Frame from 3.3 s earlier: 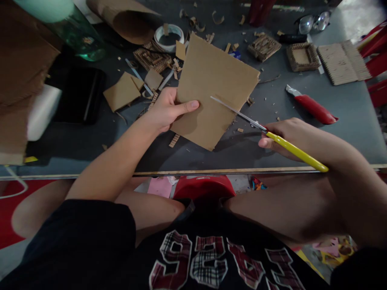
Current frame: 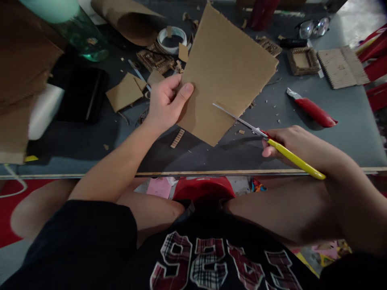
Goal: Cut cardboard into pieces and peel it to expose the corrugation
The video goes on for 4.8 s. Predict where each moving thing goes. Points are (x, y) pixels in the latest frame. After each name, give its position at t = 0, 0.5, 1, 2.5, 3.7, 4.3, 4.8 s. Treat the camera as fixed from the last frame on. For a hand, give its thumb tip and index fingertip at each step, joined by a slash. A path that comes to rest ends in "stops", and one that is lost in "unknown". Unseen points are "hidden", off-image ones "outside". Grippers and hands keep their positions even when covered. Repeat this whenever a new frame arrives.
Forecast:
scissors with yellow and red handles: (261, 134) (261, 135) (259, 135) (262, 139) hidden (254, 139) (249, 146)
large brown cardboard sheet: (224, 74) (225, 75) (232, 74) (243, 83) (250, 93) (247, 96) (216, 110)
left hand: (193, 83)/(187, 97) (195, 83)/(184, 99) (188, 83)/(191, 99) (214, 126)/(207, 120) (223, 136)/(214, 132) (219, 129)/(211, 122) (175, 138)/(178, 128)
right hand: (257, 150)/(271, 151) (253, 147)/(276, 153) (251, 150)/(272, 151) (250, 164)/(271, 157) unknown

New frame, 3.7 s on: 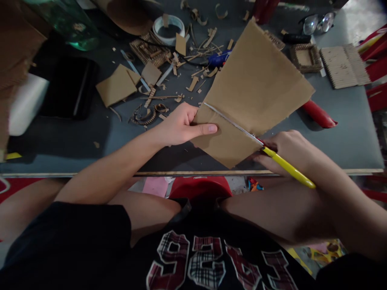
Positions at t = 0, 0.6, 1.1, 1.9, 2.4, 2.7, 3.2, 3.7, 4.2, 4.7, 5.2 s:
scissors with yellow and red handles: hidden (253, 139) (248, 146) (300, 126) (300, 126) (300, 126) (300, 126) (273, 115) (278, 112) (240, 103) (240, 123)
large brown cardboard sheet: (251, 90) (247, 93) (214, 107) (226, 136) (242, 98) (231, 113) (215, 126) (178, 107) (180, 108) (170, 81) (173, 71)
small rectangular cardboard piece: hidden hidden (162, 150) (180, 171) (192, 132) stops
left hand: (221, 136)/(212, 131) (217, 128)/(209, 120) (171, 137)/(174, 126) (202, 150)/(213, 130) (203, 95)/(201, 73) (231, 118)/(223, 106) (208, 134)/(207, 116) (174, 116)/(167, 101) (163, 102)/(164, 101) (156, 97)/(153, 90) (166, 94)/(162, 89)

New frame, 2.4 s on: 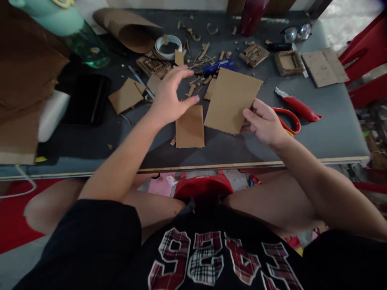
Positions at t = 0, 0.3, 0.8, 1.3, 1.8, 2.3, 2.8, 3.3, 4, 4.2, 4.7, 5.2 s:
scissors with yellow and red handles: (281, 120) (281, 120) (281, 120) (263, 114) (266, 111) (228, 104) (228, 119) (233, 122) (234, 125) (235, 123) (233, 128) (258, 100)
large brown cardboard sheet: (233, 101) (224, 114) (211, 126) (179, 112) (181, 113) (171, 90) (174, 82) (181, 94) (181, 99) (182, 97) (176, 99) (183, 89)
left hand: (199, 100)/(197, 82) (222, 117)/(216, 108) (204, 131)/(203, 117) (176, 118)/(169, 107) (167, 107)/(167, 107) (161, 104)/(158, 98) (168, 101)/(165, 97) (176, 110)/(170, 109) (178, 113)/(169, 111) (180, 117)/(171, 106) (179, 121)/(168, 92) (178, 112)/(166, 76)
right hand: (241, 107)/(233, 104) (241, 116)/(242, 126) (233, 134)/(239, 138) (280, 135)/(279, 123) (267, 126)/(277, 122) (253, 122)/(226, 128) (239, 156)/(227, 139) (254, 156)/(236, 146) (246, 161)/(231, 145) (251, 162)/(232, 146) (247, 153)/(231, 143) (276, 132)/(242, 125)

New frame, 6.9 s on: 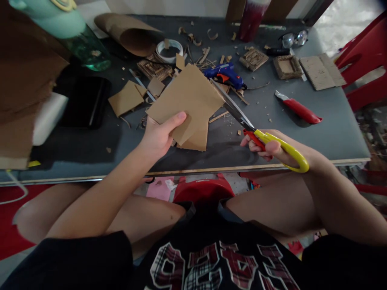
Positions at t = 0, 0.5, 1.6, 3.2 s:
large brown cardboard sheet: (186, 103) (188, 105) (187, 105) (204, 130)
left hand: (188, 115)/(179, 99) (190, 116)/(181, 103) (190, 121)/(180, 101) (207, 138)/(199, 117)
right hand: (271, 144)/(243, 147) (267, 146)/(242, 147) (265, 148)/(252, 154) (247, 138)/(251, 156)

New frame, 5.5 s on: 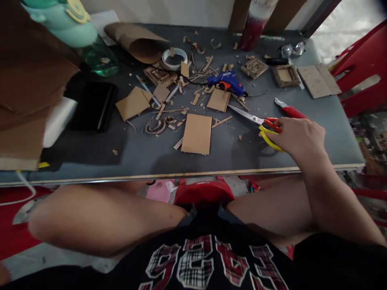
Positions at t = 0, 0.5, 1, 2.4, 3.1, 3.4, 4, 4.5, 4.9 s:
scissors with yellow and red handles: (261, 122) (261, 120) (262, 120) hidden (237, 135) (237, 137) (235, 140) (233, 139) (228, 137)
small rectangular cardboard piece: (197, 134) (198, 136) (189, 118) (193, 134) (192, 135) (192, 135) (196, 142) stops
right hand: (263, 132)/(277, 129) (259, 127)/(265, 115) (273, 134)/(273, 123) unknown

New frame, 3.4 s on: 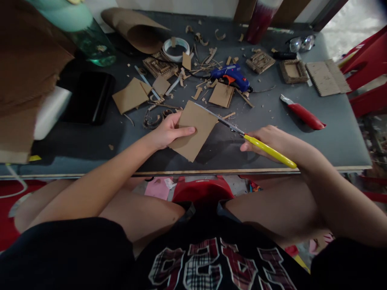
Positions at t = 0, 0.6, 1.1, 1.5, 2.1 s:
scissors with yellow and red handles: (241, 134) (239, 137) (237, 136) (232, 134) (248, 110)
small rectangular cardboard piece: (193, 130) (197, 138) (195, 137) (197, 139) (199, 107)
left hand: (198, 130)/(197, 120) (202, 139)/(203, 131) (200, 137)/(201, 130) (202, 140)/(203, 133) (188, 103)/(203, 98)
right hand: (237, 142)/(256, 150) (232, 149)/(254, 154) (224, 147)/(250, 154) (223, 145)/(249, 152) (240, 123)/(242, 132)

